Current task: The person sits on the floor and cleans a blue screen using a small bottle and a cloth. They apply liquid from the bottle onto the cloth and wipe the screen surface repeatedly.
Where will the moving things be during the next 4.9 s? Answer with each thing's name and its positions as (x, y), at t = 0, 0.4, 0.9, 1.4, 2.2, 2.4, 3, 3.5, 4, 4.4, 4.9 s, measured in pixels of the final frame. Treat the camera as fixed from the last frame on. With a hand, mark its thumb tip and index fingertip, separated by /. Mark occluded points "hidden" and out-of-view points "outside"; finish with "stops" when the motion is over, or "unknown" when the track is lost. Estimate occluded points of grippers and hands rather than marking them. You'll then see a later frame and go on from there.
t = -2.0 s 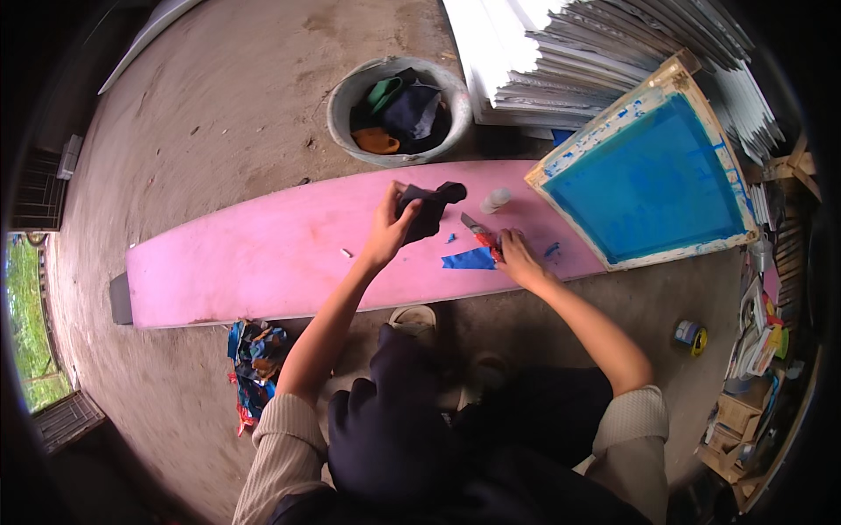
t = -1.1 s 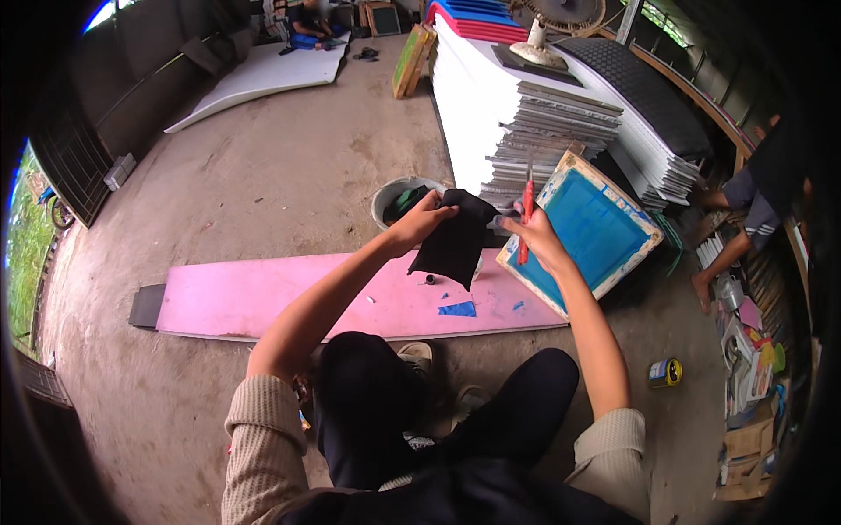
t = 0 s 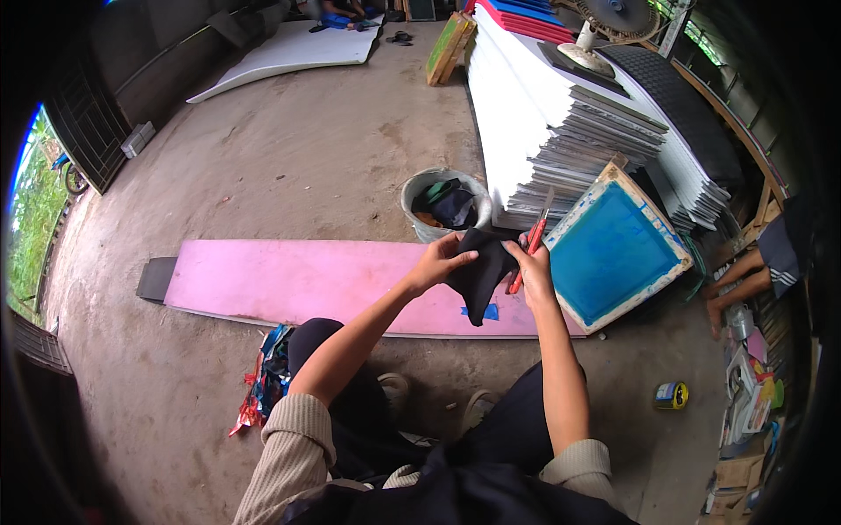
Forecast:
black cloth scrap: (481, 272) (460, 262) (470, 272) (444, 266) (450, 258) (452, 260) (462, 290) (443, 278) (454, 277) (472, 279) (467, 283)
red utility knife: (534, 241) (500, 257) (518, 253) (518, 253) (470, 269) (465, 273) (490, 272) (509, 271) (506, 260) (529, 253) (529, 253)
left hand: (475, 256)/(472, 241) (466, 261)/(460, 252) (460, 263)/(460, 248) (448, 252)/(457, 242) (448, 254)/(454, 241) (449, 261)/(456, 251) (468, 269)/(480, 264) (441, 266)/(449, 266) (459, 244)/(453, 244) (472, 263)/(473, 243) (469, 266)/(477, 262)
right hand: (504, 239)/(515, 243) (474, 257)/(479, 248) (491, 258)/(505, 253) (505, 265)/(513, 258) (471, 279)/(483, 278) (464, 281)/(476, 283) (476, 307)/(481, 308) (494, 269)/(499, 275) (486, 273)/(493, 267) (509, 257)/(516, 254) (511, 259)/(517, 255)

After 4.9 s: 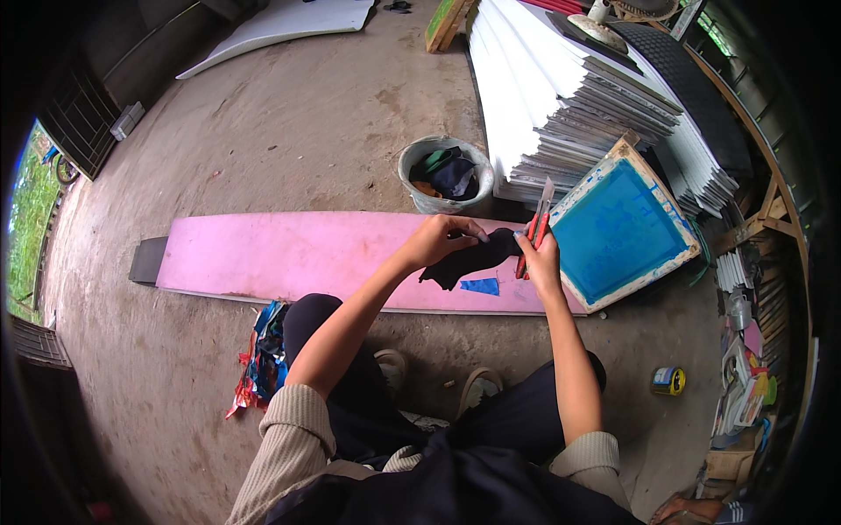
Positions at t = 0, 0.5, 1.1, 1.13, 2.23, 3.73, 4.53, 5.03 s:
black cloth scrap: (470, 259) (471, 260) (457, 226) (457, 226) (453, 253) (483, 266) (457, 229) (456, 232)
red utility knife: (536, 228) (536, 226) (484, 250) (483, 248) (473, 257) (509, 225) (502, 236) (482, 247)
left hand: (473, 241)/(481, 237) (473, 246)/(485, 244) (451, 232)/(462, 212) (451, 232)/(462, 213) (445, 241)/(461, 229) (489, 263)/(496, 253) (457, 233)/(468, 217) (454, 232)/(468, 210)
right hand: (517, 234)/(523, 230) (518, 234)/(525, 226) (481, 259)/(495, 257) (481, 259)/(495, 257) (483, 265)/(488, 270) (507, 249)/(519, 228) (495, 243)/(509, 240) (481, 259)/(495, 254)

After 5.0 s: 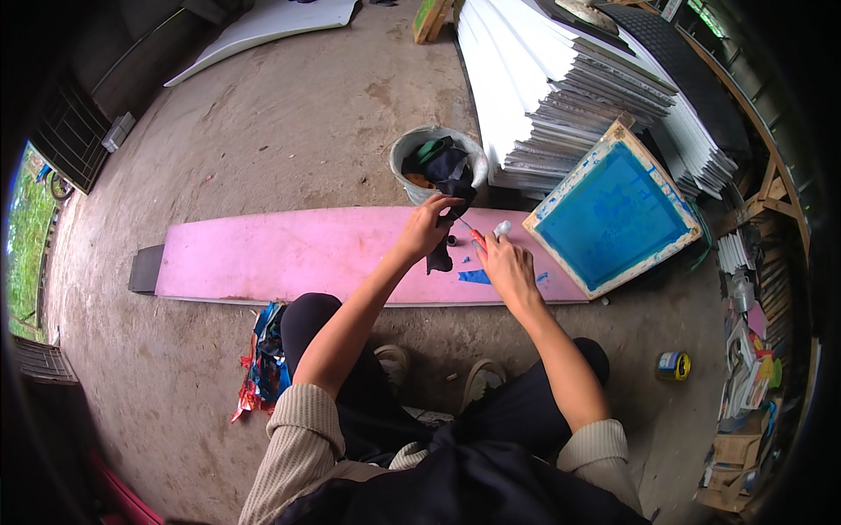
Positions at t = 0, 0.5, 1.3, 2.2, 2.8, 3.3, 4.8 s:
black cloth scrap: (449, 223) (462, 231) (425, 236) (467, 241) (480, 253) (480, 258) (478, 276)
red utility knife: (477, 238) (474, 243) (476, 239) (529, 219) (520, 224) (523, 224) hidden
left hand: (448, 223)/(460, 200) (451, 238)/(467, 217) (429, 227)/(431, 196) (474, 222)/(463, 221) (490, 249)/(473, 236) (485, 258)/(500, 249) (462, 265)/(486, 249)
right hand: (477, 249)/(490, 244) (481, 249)/(485, 255) (475, 243)/(483, 248) (507, 216)/(522, 217) (498, 220)/(510, 217) (502, 221)/(510, 211) (510, 277)/(513, 279)

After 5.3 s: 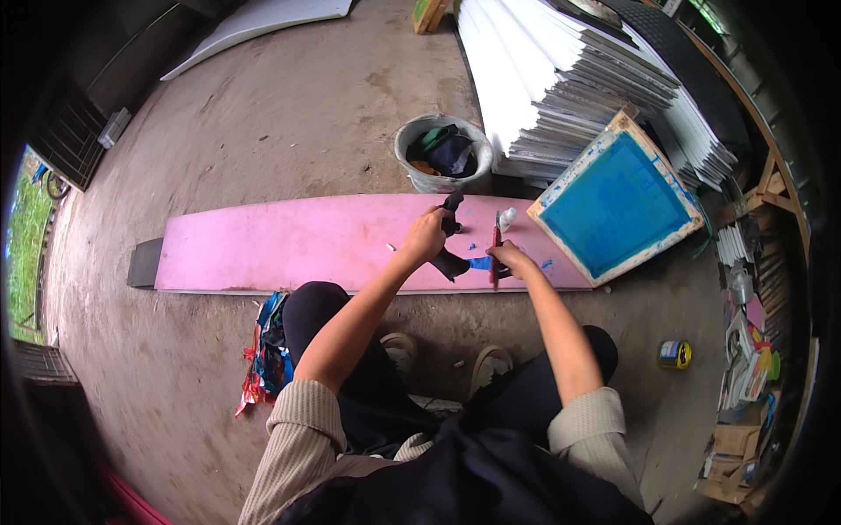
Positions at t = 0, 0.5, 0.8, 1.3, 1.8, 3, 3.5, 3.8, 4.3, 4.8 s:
black cloth scrap: (449, 239) (417, 249) (439, 249) stops
red utility knife: (495, 249) (432, 252) (441, 246) (457, 235) stops
small blue cloth: (481, 264) (481, 264) (481, 264) (481, 264) (491, 258) (548, 247) (613, 259) (614, 248) (573, 231) (546, 225)
left hand: (433, 231)/(448, 218) (393, 250)/(408, 242) (432, 239)/(446, 231) (394, 222)/(400, 204) (444, 202)/(448, 189) (531, 239)/(537, 215) (570, 231)/(573, 209) (578, 220)/(573, 193) (535, 219)/(528, 203) (512, 234)/(507, 213)
right hand: (482, 250)/(487, 256) (433, 243)/(442, 239) (451, 226)/(448, 222) (471, 215)/(469, 202) (502, 261)/(504, 253) (536, 242)/(548, 229) (563, 241)/(581, 222) (571, 225)/(597, 209) (554, 233)/(555, 232) (544, 231)/(543, 233)

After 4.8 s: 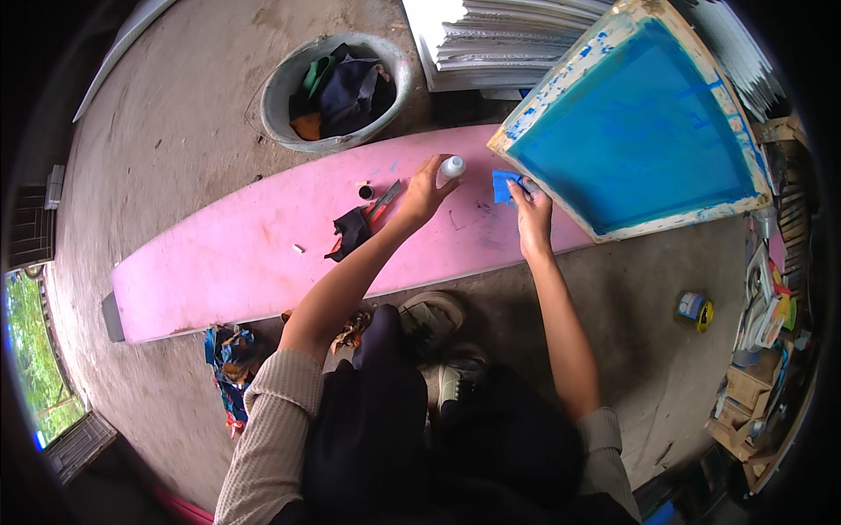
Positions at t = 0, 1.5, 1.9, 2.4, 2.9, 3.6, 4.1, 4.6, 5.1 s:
small blue cloth: (507, 186) (506, 200) (742, 168) (683, 111) (685, 112) (689, 85) (744, 85) (680, 96) (722, 146)
small white plastic bottle: (449, 169) (454, 203) stops
left hand: (463, 185)/(452, 156) (465, 213)/(463, 181) (516, 151)/(502, 106) (529, 130)/(515, 88) (526, 138)/(511, 97) stops
right hand: (512, 179)/(511, 178) (511, 194)/(509, 188) (727, 158)/(732, 148) (653, 138)/(681, 114) (635, 131)/(676, 106) (642, 102)/(681, 77) (673, 85)/(722, 76) (632, 121)/(680, 102) (677, 144)/(708, 139)

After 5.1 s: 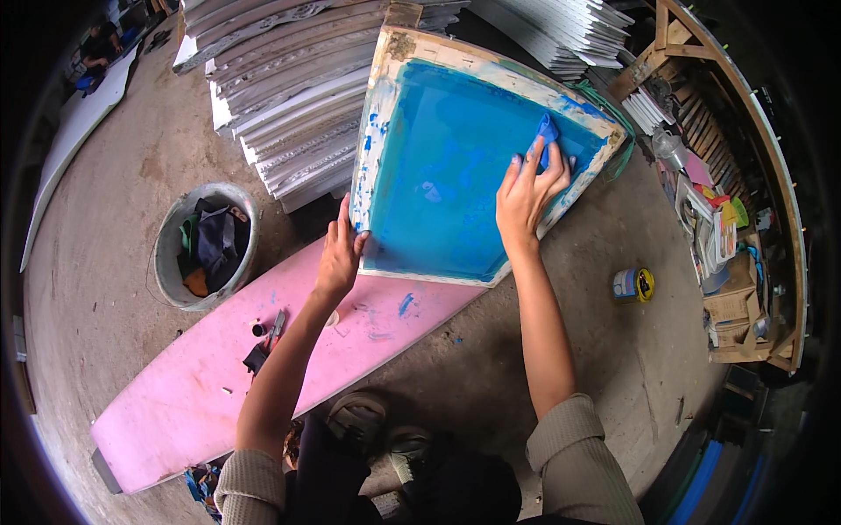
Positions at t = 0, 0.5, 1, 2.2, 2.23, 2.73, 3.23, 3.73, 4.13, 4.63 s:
small blue cloth: (547, 134) (591, 123) (601, 105) (365, 96) (378, 73) (371, 92) (376, 188) (399, 152) (396, 165) (345, 217)
left hand: (365, 232)/(341, 199) (362, 232)/(339, 200) (362, 235)/(340, 202) (370, 240)/(349, 202) (369, 240)/(348, 201) (367, 239)/(348, 199) (366, 241)/(348, 200) (366, 240)/(348, 198) (364, 241)/(350, 197) (352, 247)/(351, 207)
right hand: (509, 157)/(538, 132) (523, 137)/(569, 115) (529, 115)/(574, 91) (402, 153)/(374, 114) (406, 136)/(379, 95) (405, 132)/(383, 90) (420, 192)/(400, 153) (417, 193)/(396, 159) (432, 180)/(403, 151) (383, 241)/(351, 217)

